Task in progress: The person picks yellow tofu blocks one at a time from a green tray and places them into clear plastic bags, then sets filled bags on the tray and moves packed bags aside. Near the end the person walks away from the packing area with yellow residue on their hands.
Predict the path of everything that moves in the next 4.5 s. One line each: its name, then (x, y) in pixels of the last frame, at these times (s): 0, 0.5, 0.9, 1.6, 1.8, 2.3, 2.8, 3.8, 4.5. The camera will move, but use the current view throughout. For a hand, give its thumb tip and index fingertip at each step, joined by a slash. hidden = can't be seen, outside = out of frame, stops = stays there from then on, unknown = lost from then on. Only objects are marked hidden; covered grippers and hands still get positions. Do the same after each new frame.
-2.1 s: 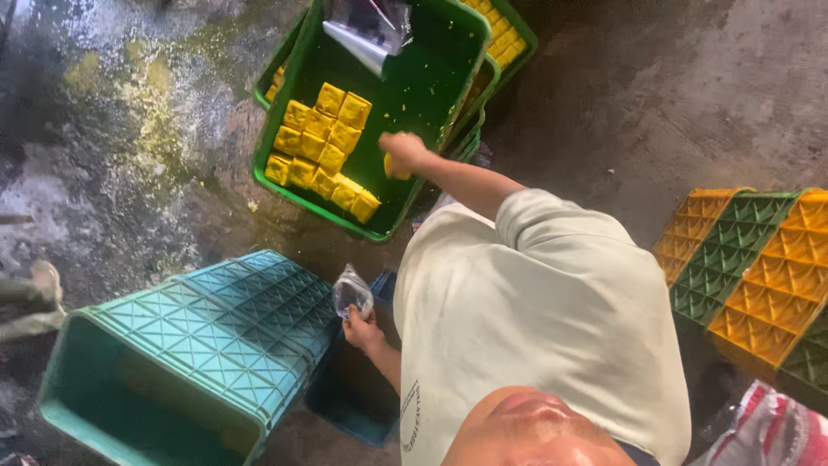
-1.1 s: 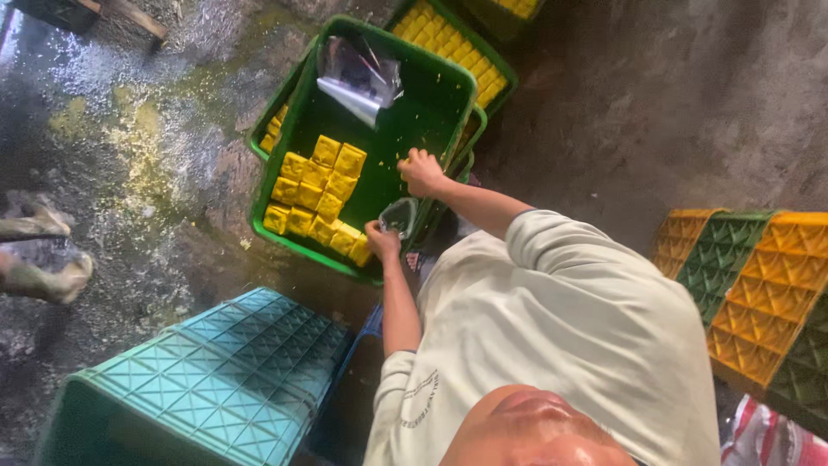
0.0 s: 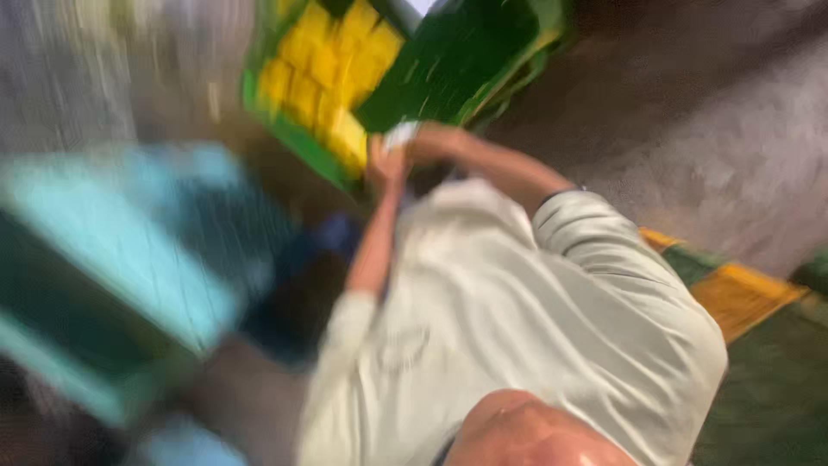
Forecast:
clear plastic bag: (401, 135) (379, 110) (389, 125) (405, 134) (412, 160) (427, 144) (421, 148) (412, 146) (396, 143)
yellow tofu block: (352, 149) (339, 139) (356, 98) (407, 137) (402, 158) hidden hidden hidden hidden
yellow tofu block: (382, 45) (382, 45) (382, 45) (382, 45) (382, 45) (382, 45) (377, 46) (394, 54) (402, 123)
left hand: (400, 141)/(392, 137) (390, 114)/(369, 105) (394, 115)/(373, 109) (406, 90)/(403, 83) (413, 113)/(407, 101) (438, 140)/(429, 127) (431, 149)/(422, 122) (403, 147)/(392, 126) (382, 123)/(378, 109)
right hand: (405, 171)/(394, 169) (319, 139)/(331, 123) (333, 95)/(334, 81) (391, 123)/(392, 112) (398, 148)/(405, 128) (404, 70)/(414, 70) (373, 23)/outside (389, 68)/(388, 22) (393, 151)/(389, 145)

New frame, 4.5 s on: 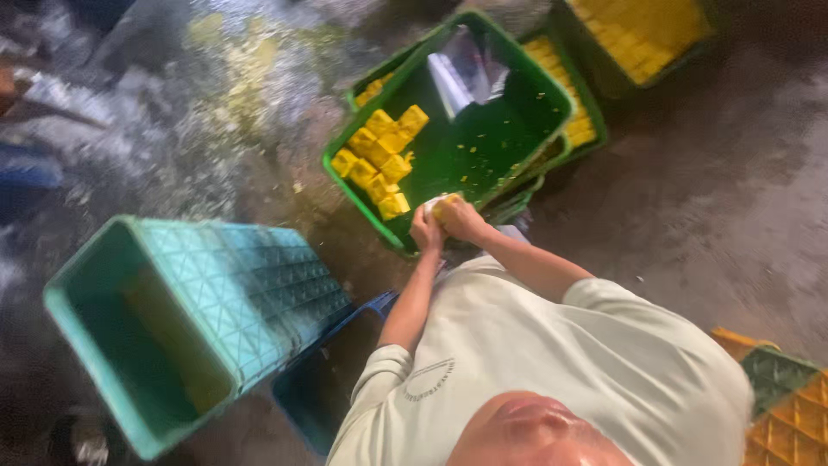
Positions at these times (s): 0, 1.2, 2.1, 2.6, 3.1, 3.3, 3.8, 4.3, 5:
clear plastic bag: (436, 210) (450, 209) (458, 164) (465, 165) (488, 130) (514, 125) stops
clear plastic bag: hidden hidden (469, 47) (494, 79) (520, 112) (474, 114) (419, 177) (404, 212) (413, 223)
left hand: (426, 196)/(424, 187) (455, 194)/(449, 183) (458, 144)/(441, 145) (447, 154)/(449, 151) (488, 124)/(492, 129) (456, 129)/(467, 115) (415, 174)/(417, 173) (409, 198)/(397, 190) (406, 236)/(399, 230)
right hand: (435, 220)/(432, 215) (458, 189)/(459, 185) (464, 101)/(464, 103) unknown

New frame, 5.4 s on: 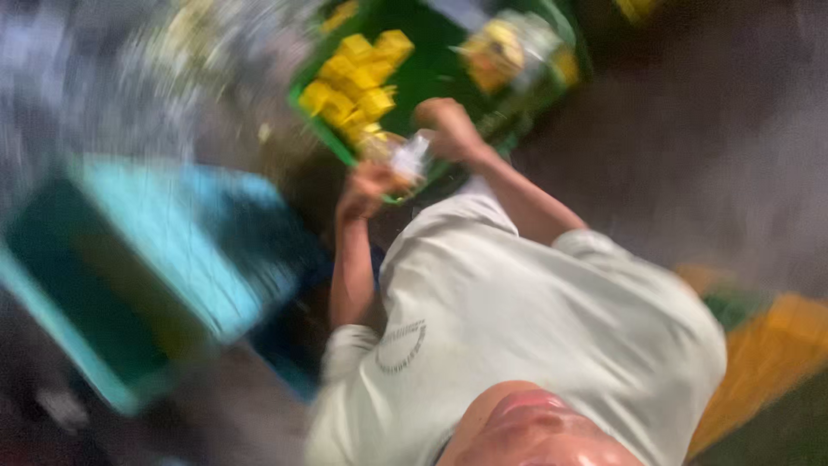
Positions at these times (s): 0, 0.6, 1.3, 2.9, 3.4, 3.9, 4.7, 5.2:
clear plastic bag: (401, 158) (365, 158) (399, 158) (341, 291) (393, 174) (416, 162) (418, 183) (415, 189)
yellow tofu block: (376, 102) (376, 102) (376, 102) hidden hidden hidden (425, 189) hidden
yellow tofu block: (395, 47) (395, 47) (395, 47) (395, 47) (395, 47) (395, 47) (395, 47) (405, 69)
left hand: (389, 171)/(385, 151) (350, 150)/(336, 132) (371, 157)/(357, 142) (346, 291)/(341, 297) (375, 180)/(367, 172) (409, 156)/(401, 158) (419, 178)/(414, 178) (422, 180)/(403, 172)
right hand: (412, 143)/(408, 121) (379, 152)/(364, 133) (407, 134)/(397, 124) unknown

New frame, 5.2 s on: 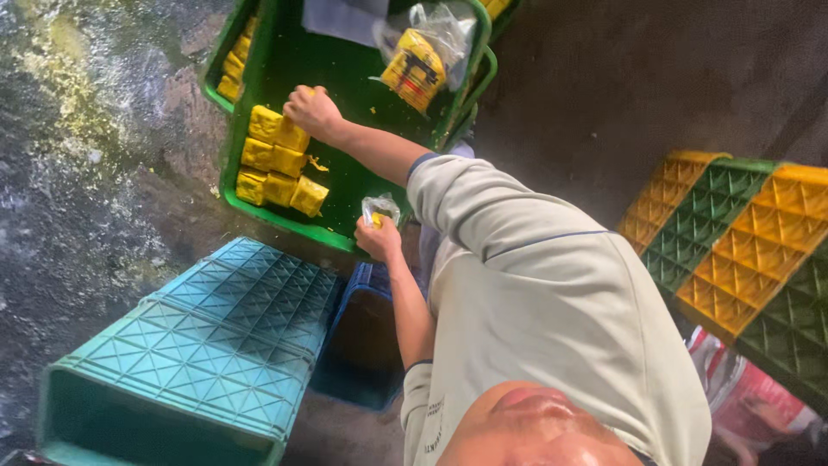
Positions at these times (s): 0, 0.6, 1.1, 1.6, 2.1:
clear plastic bag: (379, 214) (375, 229) (381, 229) (375, 202) (325, 202)
yellow tofu block: (303, 104) (372, 219) hidden hidden hidden
left hand: (381, 204)/(358, 204) (367, 202)/(352, 193) (385, 211)/(381, 196) (371, 202)/(342, 191) (380, 352)/(388, 354)
right hand: (284, 115)/(270, 97) (367, 241)/(360, 228) (373, 223)/(376, 218) (304, 175)/(310, 166) (181, 171)/(191, 149)

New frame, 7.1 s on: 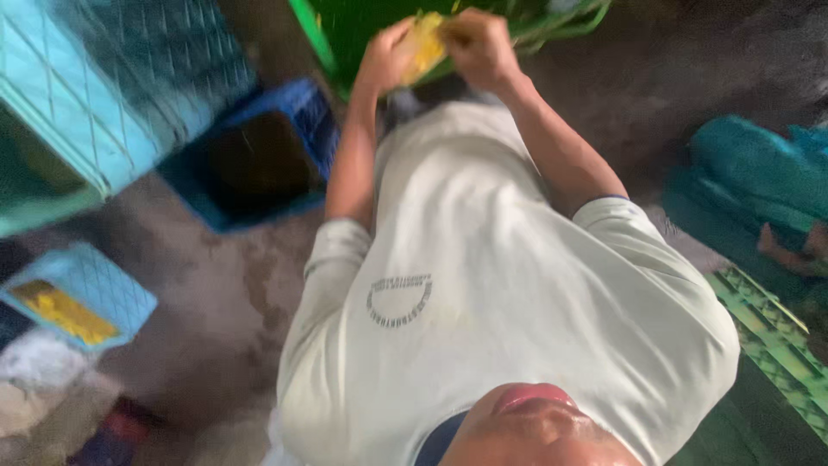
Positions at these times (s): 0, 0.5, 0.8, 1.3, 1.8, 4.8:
clear plastic bag: (424, 45) (406, 29) outside outside stops
clear plastic bag: hidden hidden hidden outside (426, 18) (349, 67)
yellow tofu block: hidden outside outside outside hidden (394, 5)
left hand: (421, 26)/(417, 1) (385, 17)/(396, 11) outside outside outside (340, 63)/(324, 47)

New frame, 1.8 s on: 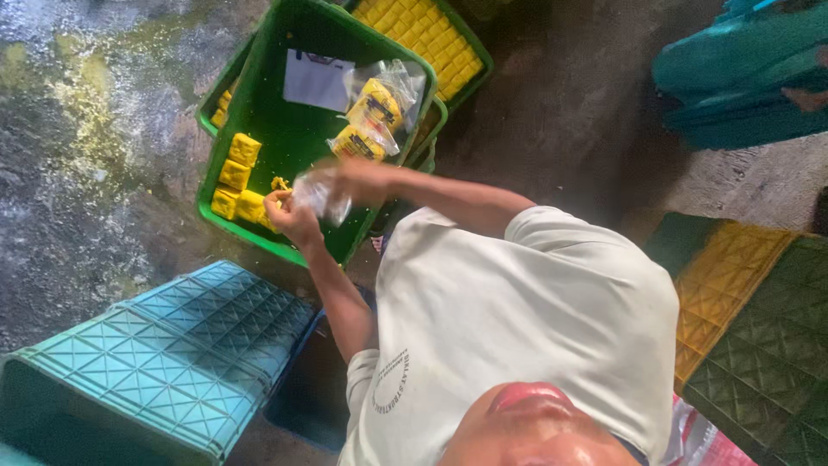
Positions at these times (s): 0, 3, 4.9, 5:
clear plastic bag: (321, 194) (318, 255) (331, 203) (333, 200)
left hand: (307, 190)/(287, 187) (311, 257)/(297, 256) (341, 197)/(313, 206) (343, 197)/(317, 203)
right hand: (337, 196)/(314, 176) (309, 195)/(288, 178) (217, 135)/(210, 100) (239, 138)/(226, 114)

